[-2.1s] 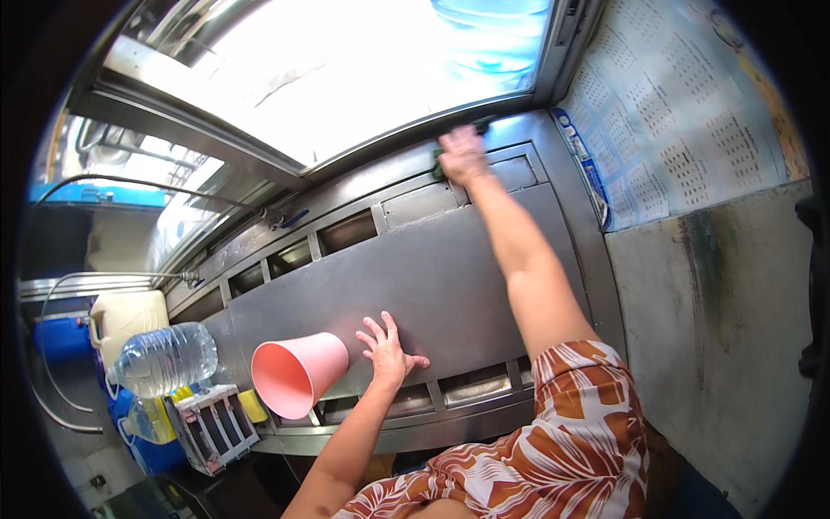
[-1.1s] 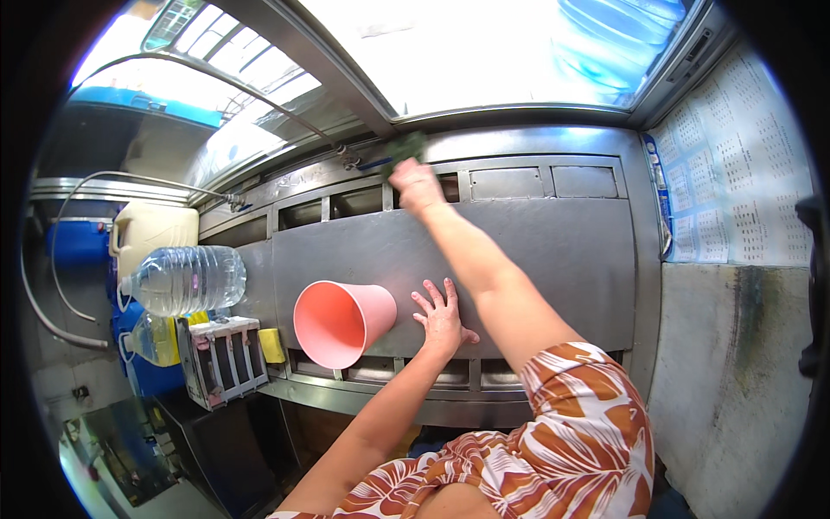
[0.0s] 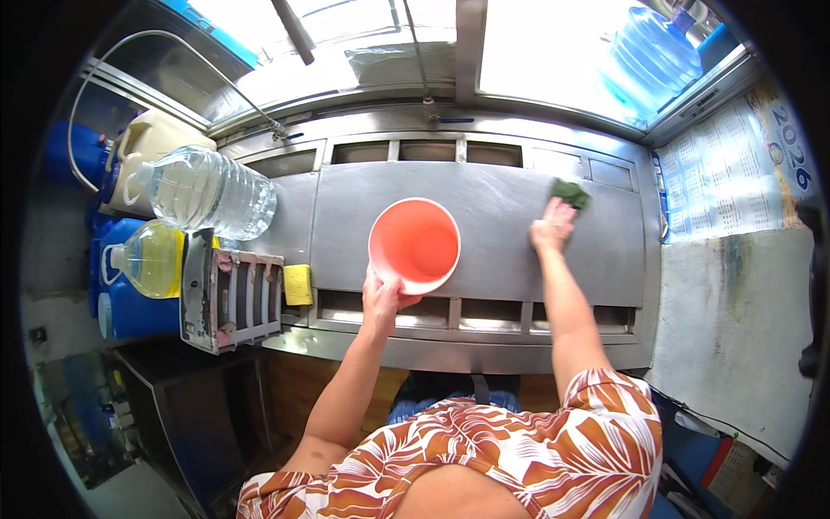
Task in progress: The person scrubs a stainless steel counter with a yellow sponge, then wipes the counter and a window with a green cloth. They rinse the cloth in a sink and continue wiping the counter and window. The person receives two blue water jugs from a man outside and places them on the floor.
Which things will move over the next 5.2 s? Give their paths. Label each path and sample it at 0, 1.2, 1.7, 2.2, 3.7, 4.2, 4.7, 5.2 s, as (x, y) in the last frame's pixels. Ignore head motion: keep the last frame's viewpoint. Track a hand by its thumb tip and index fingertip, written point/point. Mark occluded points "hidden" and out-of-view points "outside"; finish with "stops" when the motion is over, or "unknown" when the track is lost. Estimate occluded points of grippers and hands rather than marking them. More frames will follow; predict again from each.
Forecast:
dark green cloth: (568, 196) (453, 318) (295, 419) (210, 508) (152, 442) (162, 443) (173, 443) (144, 446)
pink plastic cup: (415, 247) (328, 243) stops
left hand: (398, 277)/(387, 254) (332, 289)/(337, 278) (272, 429)/(294, 408) (207, 501)/(198, 505) (154, 444)/(162, 449) (164, 434)/(168, 437) (169, 430)/(176, 437) (140, 451)/(138, 450)
right hand: (543, 222)/(558, 199) (457, 314)/(462, 299) (298, 431)/(305, 425) (218, 487)/(225, 485) (179, 478)/(177, 469) (177, 459)/(181, 461) (183, 462)/(183, 462) (137, 443)/(135, 438)

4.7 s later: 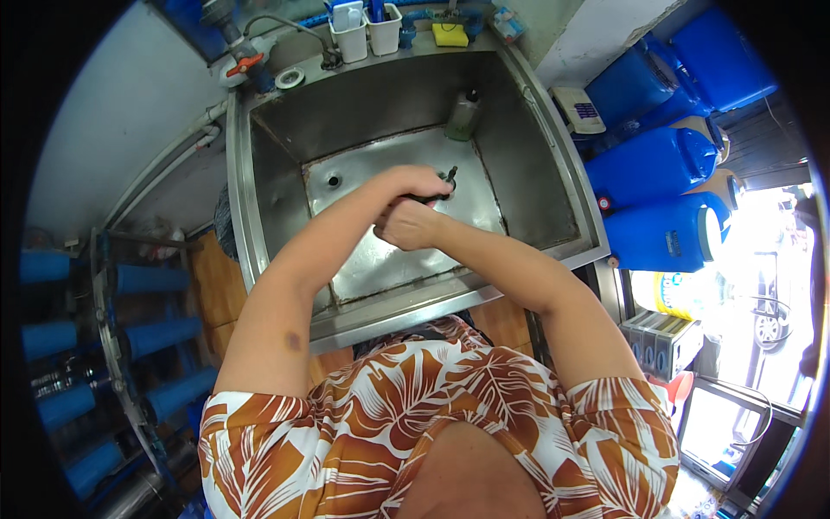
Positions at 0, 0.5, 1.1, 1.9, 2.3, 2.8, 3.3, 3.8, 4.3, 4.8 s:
dark green cloth: (418, 200) (414, 140) (387, 125) (396, 126) (422, 132) (413, 149) (419, 137) (412, 137) (396, 104) (396, 128)
left hand: (449, 193)/(426, 202) (272, 75)/(267, 69) (378, 102)/(378, 111) (369, 97)/(355, 90) (401, 115)/(399, 111) (401, 120)/(381, 115) (370, 89)/(380, 100) (395, 95)/(394, 99) (372, 168)/(362, 153) (375, 94)/(399, 92)
right hand: (392, 236)/(382, 228) (412, 117)/(416, 106) (406, 91)/(410, 86) (420, 106)/(431, 113) (419, 95)/(428, 111) (432, 103)/(438, 99) (424, 96)/(433, 106) (408, 92)/(407, 100) (384, 44)/(383, 53) (363, 87)/(372, 86)

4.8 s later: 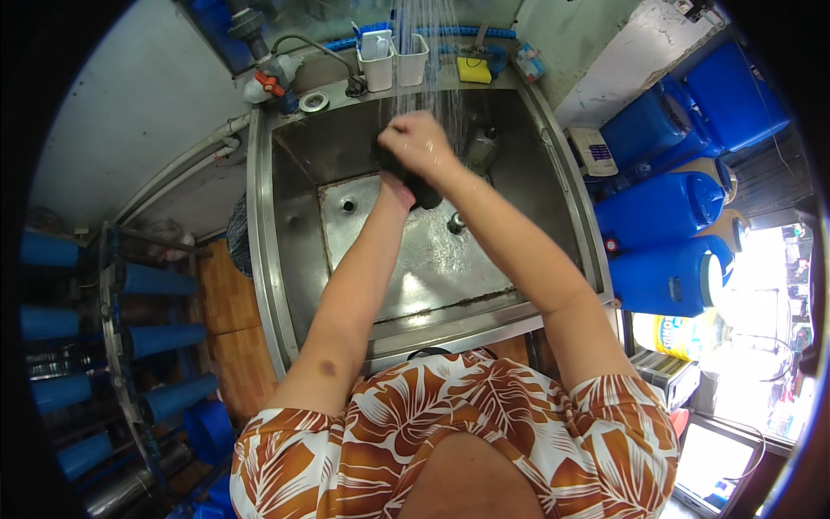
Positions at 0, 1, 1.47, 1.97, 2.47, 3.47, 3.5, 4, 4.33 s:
dark green cloth: (410, 176) (402, 164) (420, 190) (397, 161) (422, 186) (401, 159) (403, 157) (411, 176) (409, 186)
left hand: (392, 139)/(415, 138) (381, 152)/(413, 159) (404, 148)/(407, 150) (384, 147)/(409, 150) (403, 149)/(410, 149) (395, 150)/(419, 149) (395, 151)/(416, 152) (393, 170)/(413, 172) (392, 159)/(416, 154)
right hand: (381, 137)/(390, 135) (393, 173)/(399, 166) (414, 132)/(423, 134) (390, 156)/(398, 158) (404, 135)/(420, 137) (391, 159)/(399, 154) (395, 155)/(402, 153) (389, 111)/(402, 106) (391, 152)/(397, 138)

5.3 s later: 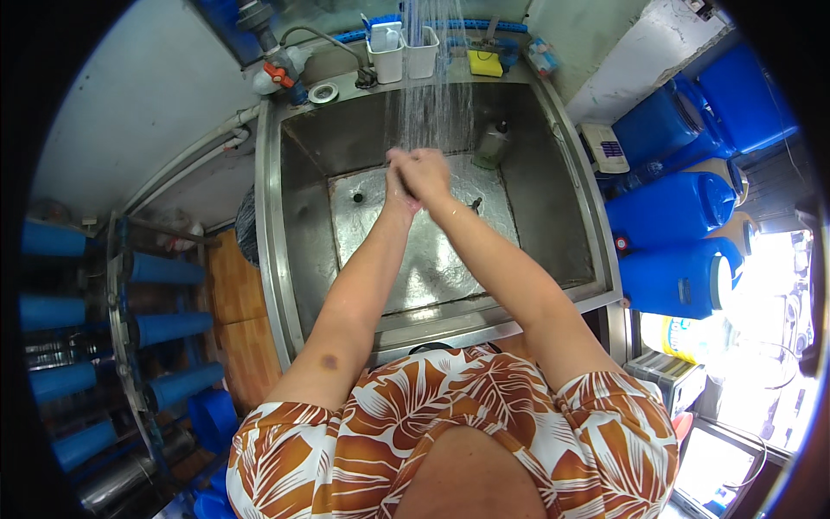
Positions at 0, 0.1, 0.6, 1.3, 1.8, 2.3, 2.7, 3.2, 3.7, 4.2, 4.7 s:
dark green cloth: (405, 182) (413, 182) (434, 177) (430, 194) (431, 184) (426, 151) (431, 184) (410, 156) (429, 149) (419, 180) hidden
left hand: (402, 156)/(415, 153) (390, 167)/(399, 160) (420, 142)/(434, 144) (407, 146)/(425, 150) (412, 201)/(387, 198) (432, 152)/(415, 137) (432, 165)/(433, 142) (377, 136)/(408, 131) (415, 125)/(414, 127) (428, 170)/(437, 185) (425, 276)/(419, 279)
right hand: (396, 156)/(407, 160) (373, 175)/(387, 170) (435, 125)/(438, 128) (416, 144)/(421, 146) (426, 141)/(434, 142) (409, 134)/(414, 113) (449, 147)/(462, 161) (423, 130)/(422, 134) (451, 108)/(439, 112) (370, 237)/(375, 234) (375, 317)/(375, 314)

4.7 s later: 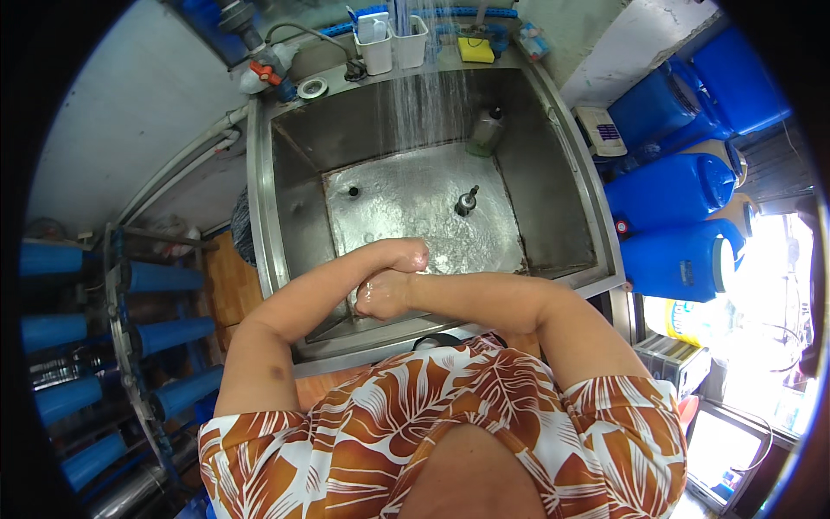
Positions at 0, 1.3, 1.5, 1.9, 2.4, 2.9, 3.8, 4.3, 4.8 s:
dark green cloth: hidden (441, 223) (447, 172) (416, 230) (418, 230) (569, 350) (594, 514) (619, 512) (635, 502)
left hand: (425, 267)/(418, 270) (311, 72)/(298, 86) (402, 163)/(441, 151) (466, 219)/(473, 222) (448, 229)/(452, 232) (633, 353)/(634, 348) outside (633, 511)/(630, 509) (648, 492)/(656, 484)
right hand: (376, 311)/(375, 309) (445, 186)/(457, 208) (476, 144)/(479, 158) (393, 285)/(389, 273) (395, 276)/(390, 271) (572, 350)/(579, 336) (604, 518)/(599, 515) (624, 517)/(622, 512) (628, 518)/(632, 517)

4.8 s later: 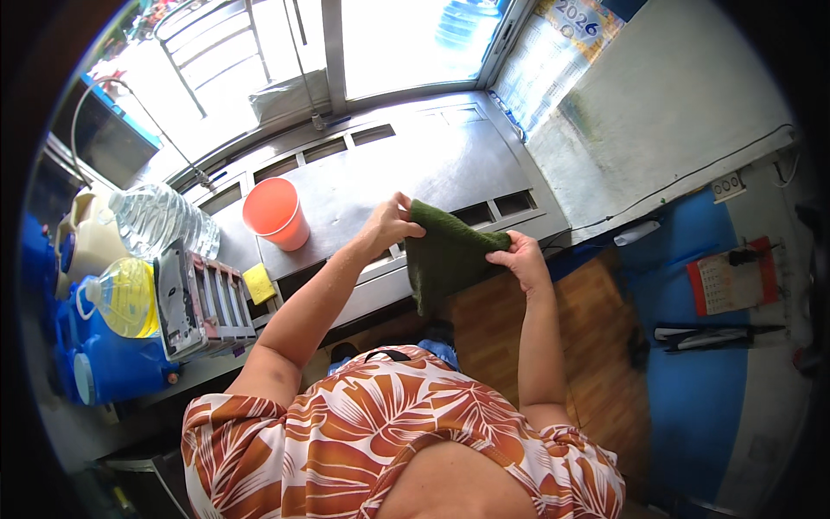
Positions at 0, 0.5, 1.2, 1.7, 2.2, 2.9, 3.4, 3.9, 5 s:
dark green cloth: (446, 254) (495, 136) (496, 151) (495, 27) (456, 81) (383, 90) (347, 71) (348, 4) outside
left hand: (421, 232)/(414, 207) (467, 149)/(464, 145) (404, 208)/(356, 185) (410, 205)/(356, 187) (411, 210)/(355, 193) unknown
right hand: (489, 255)/(490, 242) (540, 161)/(540, 151) (486, 151)/(493, 138) (505, 21)/(507, 17) (464, 68)/(475, 77) (385, 97)/(372, 97) (348, 86)/(334, 81) (343, 16)/(333, 9) outside

